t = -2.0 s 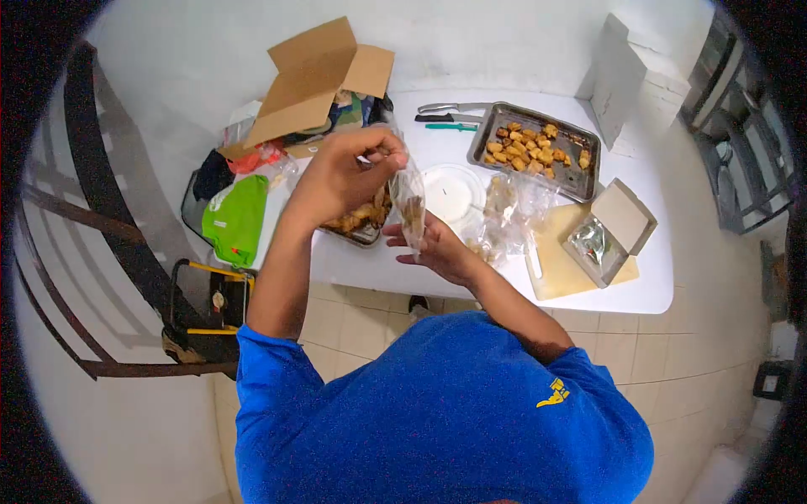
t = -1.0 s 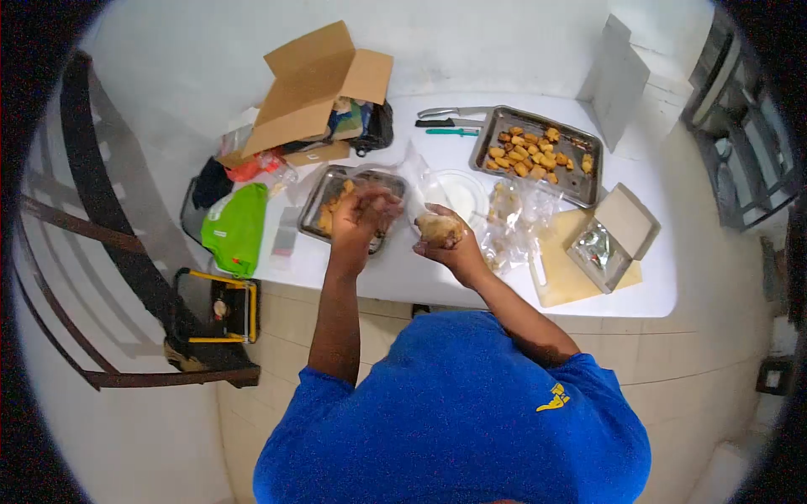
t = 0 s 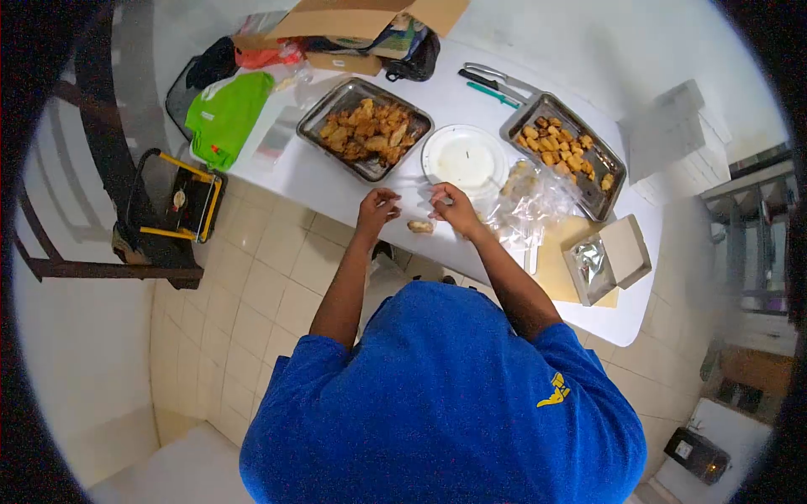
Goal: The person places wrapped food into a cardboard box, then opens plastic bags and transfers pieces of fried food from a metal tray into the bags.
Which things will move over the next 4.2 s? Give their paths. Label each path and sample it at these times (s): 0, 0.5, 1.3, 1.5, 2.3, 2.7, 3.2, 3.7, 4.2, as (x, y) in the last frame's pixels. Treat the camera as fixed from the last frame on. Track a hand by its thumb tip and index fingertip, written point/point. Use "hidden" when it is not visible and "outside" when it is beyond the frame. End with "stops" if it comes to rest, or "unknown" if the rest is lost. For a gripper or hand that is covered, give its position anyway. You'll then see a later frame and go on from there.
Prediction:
left hand: (393, 197)/(393, 194) (393, 183)/(397, 184) (401, 181)/(397, 171) (383, 178)/(381, 166) (254, 159)/(251, 161) (260, 164)/(257, 162) (264, 154)/(258, 158) (261, 162)/(252, 156) (260, 152)/(259, 149)
right hand: (433, 204)/(430, 192) (441, 187)/(431, 184) (436, 188)/(434, 184) (442, 185)/(438, 176) (389, 166)/(395, 163) (372, 150)/(377, 145) (353, 146)/(360, 143) (366, 159)/(372, 156) (378, 160)/(381, 159)

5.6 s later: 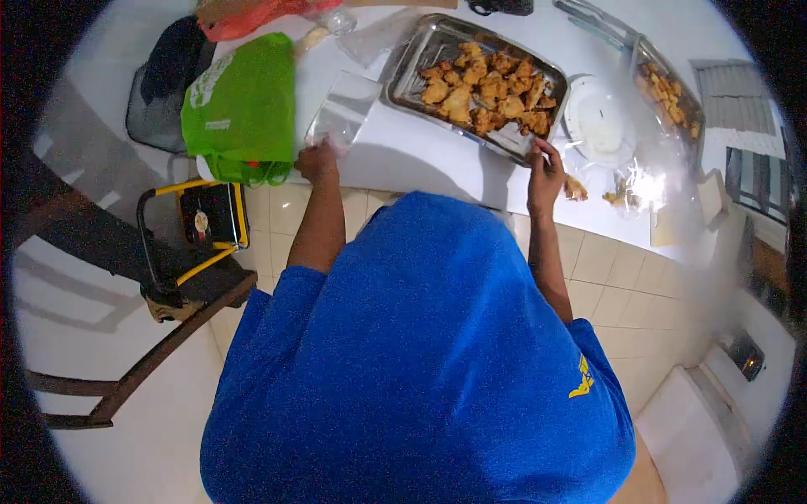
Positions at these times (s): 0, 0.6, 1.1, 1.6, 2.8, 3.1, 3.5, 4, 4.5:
clear plastic bag: (340, 116) (341, 116) (328, 139) (324, 151) (450, 105) (482, 103) (484, 98) stops
left hand: (327, 137)/(315, 153) (317, 153)/(305, 156) (282, 163)/(272, 168) (309, 163)/(286, 152) (456, 123)/(444, 110) (432, 97)/(431, 78) (427, 103)/(422, 80) (513, 151)/(483, 64) (495, 145)/(482, 75)
right hand: (536, 148)/(536, 141) (566, 155)/(564, 149) (576, 153)/(570, 146) (552, 129)/(546, 122) (459, 115)/(458, 70) (492, 113)/(496, 92) (512, 115)/(506, 105) (478, 111)/(488, 82) (493, 104)/(499, 88)

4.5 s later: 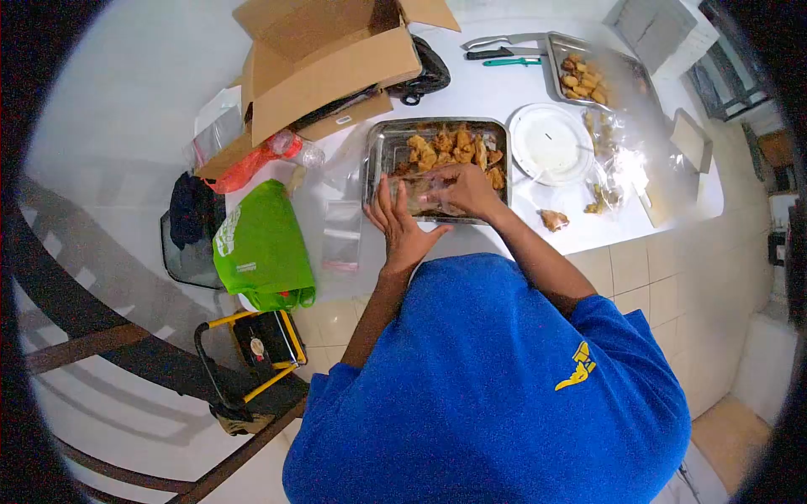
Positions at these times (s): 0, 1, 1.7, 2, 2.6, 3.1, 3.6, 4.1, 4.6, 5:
clear plastic bag: (421, 195) (378, 209) (369, 223) (374, 213) (394, 204) (408, 214) (384, 217) (390, 214) (386, 199) (389, 184)
piece of fried chicken: (494, 178) (494, 178) (456, 168) (432, 172) (139, 319) (237, 260) (314, 246) (362, 244) (325, 254) (334, 237)
left hand: (447, 225)/(402, 182) (398, 216)/(344, 198) (400, 215)/(330, 199) (409, 221)/(339, 192) (423, 245)/(402, 179) (430, 245)/(421, 201) (419, 242)/(405, 184) (413, 250)/(432, 198) (362, 191)/(363, 173) (346, 172)/(362, 159)
right hand: (425, 197)/(429, 178) (487, 149)/(488, 134) (479, 157)/(487, 138) (487, 151)/(484, 134) (408, 145)/(406, 96) (384, 195)/(344, 158) (403, 211)/(355, 165) (409, 175)/(366, 145) (401, 163)/(370, 118) (418, 175)/(426, 95)

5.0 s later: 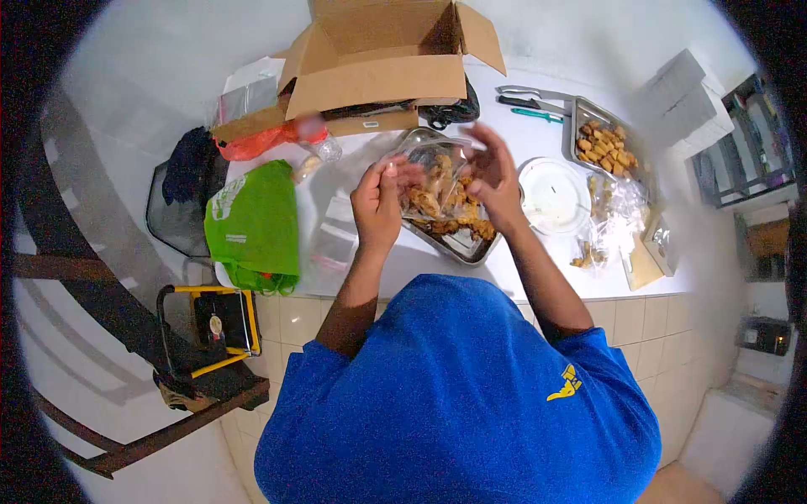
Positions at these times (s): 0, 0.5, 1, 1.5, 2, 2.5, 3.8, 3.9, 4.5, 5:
clear plastic bag: (432, 186) (429, 190) (438, 204) (496, 253) (547, 274) (524, 254) (518, 267) stops
piece of fried chicken: (425, 202) (418, 207) (446, 213) (498, 259) (516, 262) (529, 263) (519, 269) stops
clear plastic bag: hidden hidden hidden hidden hidden hidden (334, 238) (334, 238) (337, 238) (311, 269)
left hand: (390, 165)/(405, 159) (380, 173)/(394, 164) (393, 191)/(397, 185) (469, 236)/(478, 240) (541, 264)/(543, 255) (499, 240)/(497, 234) (321, 261)/(314, 266) (327, 262)/(317, 269) (324, 263)/(324, 264) (300, 290)/(293, 297)
right hand: (457, 187)/(479, 122) (455, 207)/(455, 173) (452, 201)/(449, 188) (527, 258)/(521, 253) (577, 277)/(576, 274) (546, 237)/(544, 232) (518, 211)/(521, 200) (517, 207)/(520, 197) (521, 226)/(520, 216) (520, 216)/(518, 205)

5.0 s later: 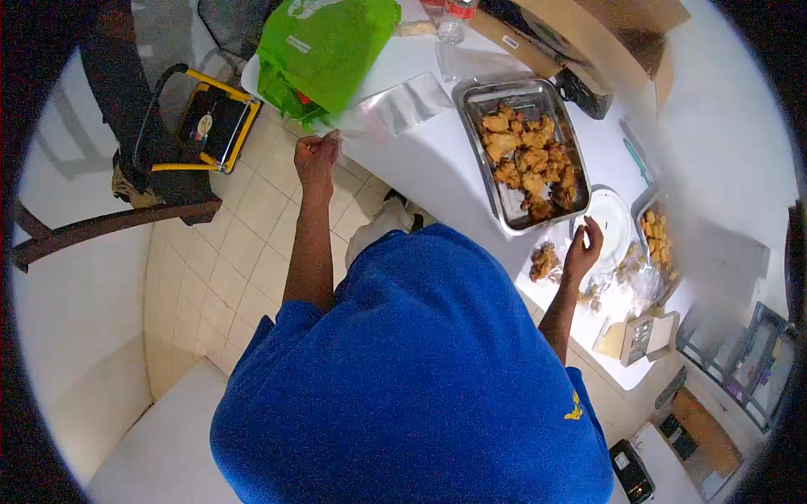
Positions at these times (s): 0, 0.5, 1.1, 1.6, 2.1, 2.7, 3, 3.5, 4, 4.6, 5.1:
clear plastic bag: (362, 123) (424, 127) (481, 182) (498, 199) (541, 210) (535, 189) (541, 175) (553, 190) (574, 186) stops
left hand: (335, 137)/(321, 139) (438, 141)/(441, 136) (492, 189)/(495, 177) (511, 189)/(498, 142) (507, 201)/(496, 182) (491, 162)/(482, 144) (520, 154)/(506, 124) (550, 188)/(558, 168) (571, 184)/(573, 176) (579, 174)/(572, 165) (581, 129)/(604, 152)
right hand: (582, 228)/(588, 218) (446, 194)/(461, 147) (490, 196)/(501, 157) (519, 205)/(508, 182) (584, 211)/(569, 199) (569, 206)/(571, 194) (561, 191)/(568, 173) (575, 203)/(586, 180) (595, 194)/(604, 175) (607, 199)/(619, 180) (623, 201)/(633, 178)

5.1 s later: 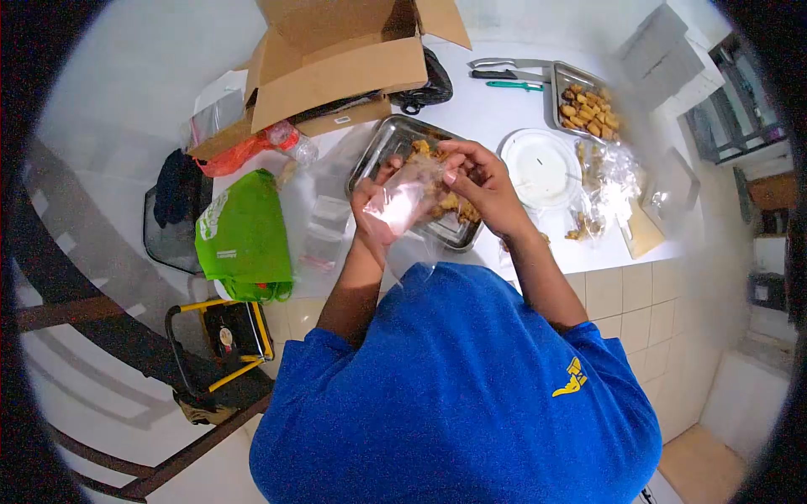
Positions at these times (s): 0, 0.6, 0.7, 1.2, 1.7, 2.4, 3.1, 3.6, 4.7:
clear plastic bag: (406, 212) (391, 218) (398, 219) (464, 261) (442, 248) (462, 227) (421, 232) (406, 244) (357, 242)
piece of fried chicken: hidden hidden hidden hidden hidden hidden hidden (396, 190) (441, 177)
left hand: (368, 172)/(401, 160) (385, 206)/(394, 169) (398, 216)/(404, 187) (412, 316)/(408, 330) (399, 310)/(399, 315) (442, 213)/(439, 167) (457, 212)/(397, 177) (420, 244)/(360, 205) (366, 257)/(323, 231)
right hand: (446, 175)/(439, 147) (438, 226)/(428, 161) (437, 231)/(426, 170) (485, 301)/(491, 335) (483, 260)/(472, 301) (475, 281)/(470, 264) (436, 282)/(426, 273) (477, 187)/(461, 184) (451, 174)/(453, 181)

